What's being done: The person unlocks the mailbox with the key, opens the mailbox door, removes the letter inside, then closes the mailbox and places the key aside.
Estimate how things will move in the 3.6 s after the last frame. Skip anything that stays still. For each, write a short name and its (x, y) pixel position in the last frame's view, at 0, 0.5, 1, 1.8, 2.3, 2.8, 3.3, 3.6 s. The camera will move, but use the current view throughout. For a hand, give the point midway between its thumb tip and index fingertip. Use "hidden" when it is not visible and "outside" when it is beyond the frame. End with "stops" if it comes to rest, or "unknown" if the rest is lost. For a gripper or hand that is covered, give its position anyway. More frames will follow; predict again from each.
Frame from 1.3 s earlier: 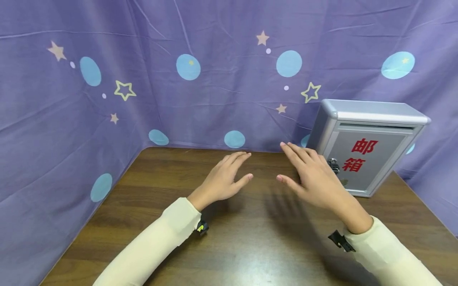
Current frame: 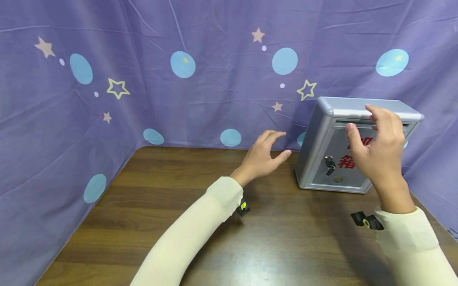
silver metal mailbox: (354, 145) (354, 145) (354, 145) (354, 145) (354, 145) (355, 145) (356, 133) (351, 128)
black-headed keys: (330, 165) (330, 165) (330, 165) (330, 165) (330, 165) (330, 165) (327, 156) (322, 153)
left hand: (283, 143) (299, 143) (305, 143) (313, 143) (313, 144) (313, 143) (309, 134) (304, 129)
right hand: (354, 114) (388, 115) (408, 124) (394, 142) (392, 144) (395, 145) (395, 134) (392, 127)

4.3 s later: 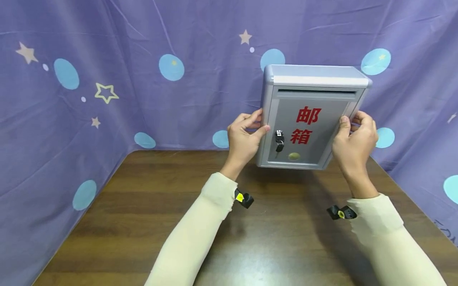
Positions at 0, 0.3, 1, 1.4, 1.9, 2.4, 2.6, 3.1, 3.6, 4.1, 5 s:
silver metal mailbox: (307, 118) (308, 119) (274, 123) (265, 128) (261, 134) stops
black-headed keys: (280, 143) (280, 143) (250, 148) (242, 152) (238, 156) stops
left hand: (262, 118) (262, 118) (230, 123) (222, 128) (219, 133) (219, 135) (219, 136) stops
right hand: (344, 115) (345, 115) (307, 119) (296, 124) (290, 130) (289, 133) (288, 133) (289, 134) (292, 133) (289, 132) (240, 149)

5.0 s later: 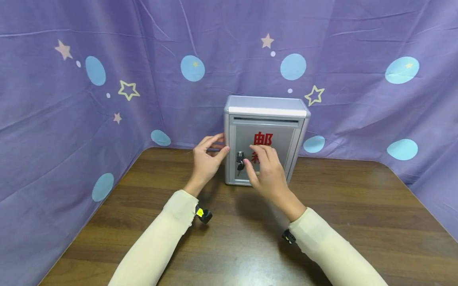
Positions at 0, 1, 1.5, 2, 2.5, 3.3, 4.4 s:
right hand: (243, 153) (232, 159) (231, 161) (231, 161) (232, 163) (232, 158) (233, 158)

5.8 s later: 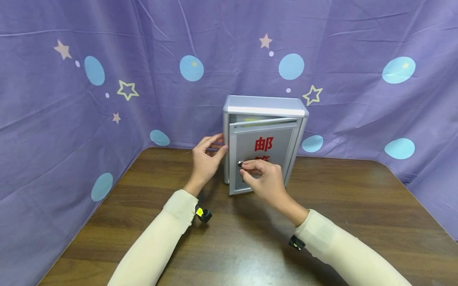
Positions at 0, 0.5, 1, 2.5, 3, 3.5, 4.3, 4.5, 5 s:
black-headed keys: (241, 167) (245, 172) (250, 180) (279, 199) (288, 201) (299, 202) (306, 204) (308, 205) (310, 205)
left hand: (220, 141) (220, 140) (220, 140) (220, 141) (221, 141) (220, 141) (233, 145) (239, 147) (248, 148)
right hand: (237, 169) (241, 174) (245, 179) (278, 196) (286, 197) (297, 197) (305, 197) stops

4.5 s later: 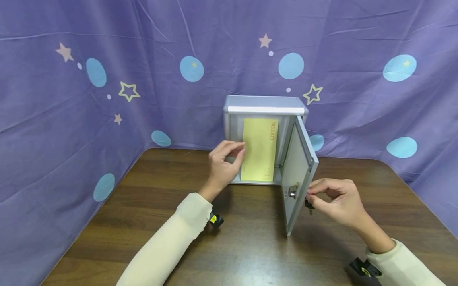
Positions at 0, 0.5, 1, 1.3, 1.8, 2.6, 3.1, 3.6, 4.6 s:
yellow envelope: (259, 150) (259, 150) (259, 149) (261, 149) (265, 149) (264, 149) (264, 149) (262, 148) (221, 130)
left hand: (239, 147) (248, 148) (249, 145) (246, 140) (246, 139) (248, 141) (247, 143) (244, 144) (198, 126)

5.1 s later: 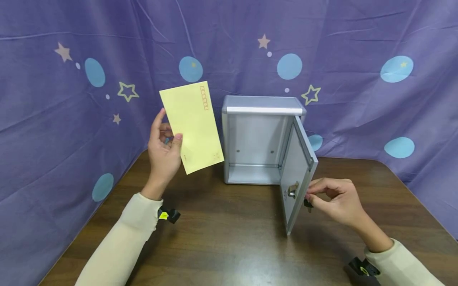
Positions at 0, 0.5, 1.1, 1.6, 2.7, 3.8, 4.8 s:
yellow envelope: (193, 127) (187, 132) (196, 148) (198, 160) (196, 172) (198, 175) (200, 177)
left hand: (169, 121) (163, 124) (174, 138) (181, 148) (180, 161) (187, 163) (205, 140)

